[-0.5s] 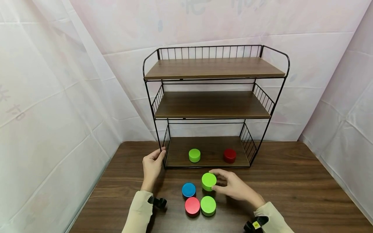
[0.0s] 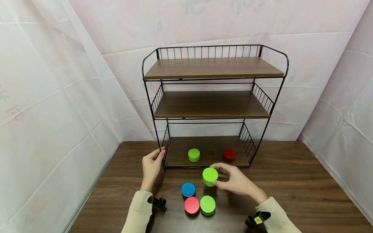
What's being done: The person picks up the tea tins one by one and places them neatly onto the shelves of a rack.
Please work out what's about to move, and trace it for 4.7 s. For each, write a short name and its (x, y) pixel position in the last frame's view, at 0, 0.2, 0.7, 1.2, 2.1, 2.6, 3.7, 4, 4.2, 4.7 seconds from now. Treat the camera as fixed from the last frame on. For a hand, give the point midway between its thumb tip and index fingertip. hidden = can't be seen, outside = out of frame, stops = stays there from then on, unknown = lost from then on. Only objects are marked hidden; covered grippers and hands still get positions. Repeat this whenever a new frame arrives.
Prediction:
green round tea tin: (210, 177) (211, 174) (212, 164) (215, 149) (228, 124) (235, 111) (240, 101) stops
right hand: (206, 177) (207, 174) (209, 164) (211, 150) (225, 124) (232, 110) (237, 99) stops

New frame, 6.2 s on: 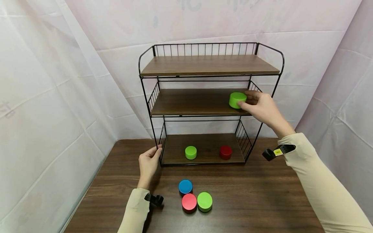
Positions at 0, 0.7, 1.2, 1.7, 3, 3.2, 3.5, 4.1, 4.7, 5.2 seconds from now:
right hand: (236, 97) (245, 97) (249, 106) (239, 126) (206, 161) (202, 165) (197, 167) (189, 170) (184, 170) (179, 174)

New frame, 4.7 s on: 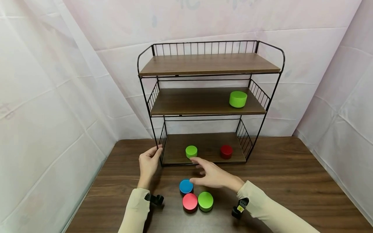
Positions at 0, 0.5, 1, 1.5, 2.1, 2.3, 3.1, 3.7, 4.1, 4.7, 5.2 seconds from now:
blue round tea tin: (186, 188) (186, 188) (186, 188) (186, 188) (186, 188) (186, 188) (184, 187) (183, 185) (184, 182) (185, 178) (186, 173)
right hand: (185, 170) (180, 174) (181, 178) (183, 183) (182, 186) (182, 187) (179, 187) (178, 185) (178, 183) (180, 179) (181, 173)

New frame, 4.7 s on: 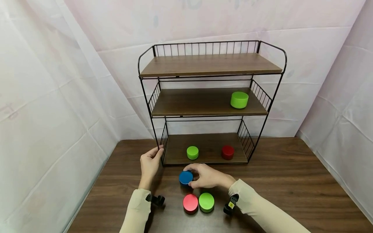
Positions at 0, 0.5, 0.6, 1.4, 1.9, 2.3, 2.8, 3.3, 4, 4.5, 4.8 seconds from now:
blue round tea tin: (186, 179) (187, 174) (187, 172) (188, 163) (189, 155) (188, 153) (188, 145) (187, 136) (183, 123) (182, 117) (180, 113)
right hand: (181, 180) (182, 174) (182, 173) (183, 162) (183, 153) (182, 151) (183, 144) (183, 134) (178, 121) (177, 114) (175, 110)

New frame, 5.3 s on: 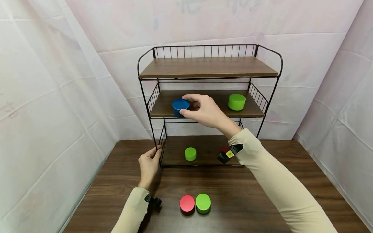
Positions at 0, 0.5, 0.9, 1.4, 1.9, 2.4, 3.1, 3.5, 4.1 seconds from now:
blue round tea tin: (181, 108) (184, 105) (187, 103) stops
right hand: (176, 104) (180, 101) (183, 98) (183, 97) (182, 98) (182, 99) (191, 104) (195, 119) (197, 151)

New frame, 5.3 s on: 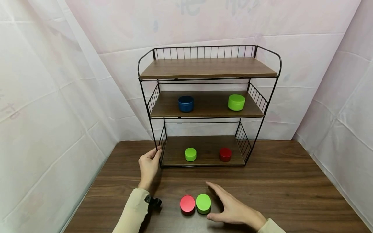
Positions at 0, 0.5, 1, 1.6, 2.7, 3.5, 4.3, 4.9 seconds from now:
green round tea tin: (203, 204) (203, 204) (203, 204) (203, 204) (204, 204) (206, 196) (211, 183) (214, 171)
right hand: (201, 199) (201, 200) (200, 200) (199, 201) (198, 205) (202, 197) (207, 183) (211, 171)

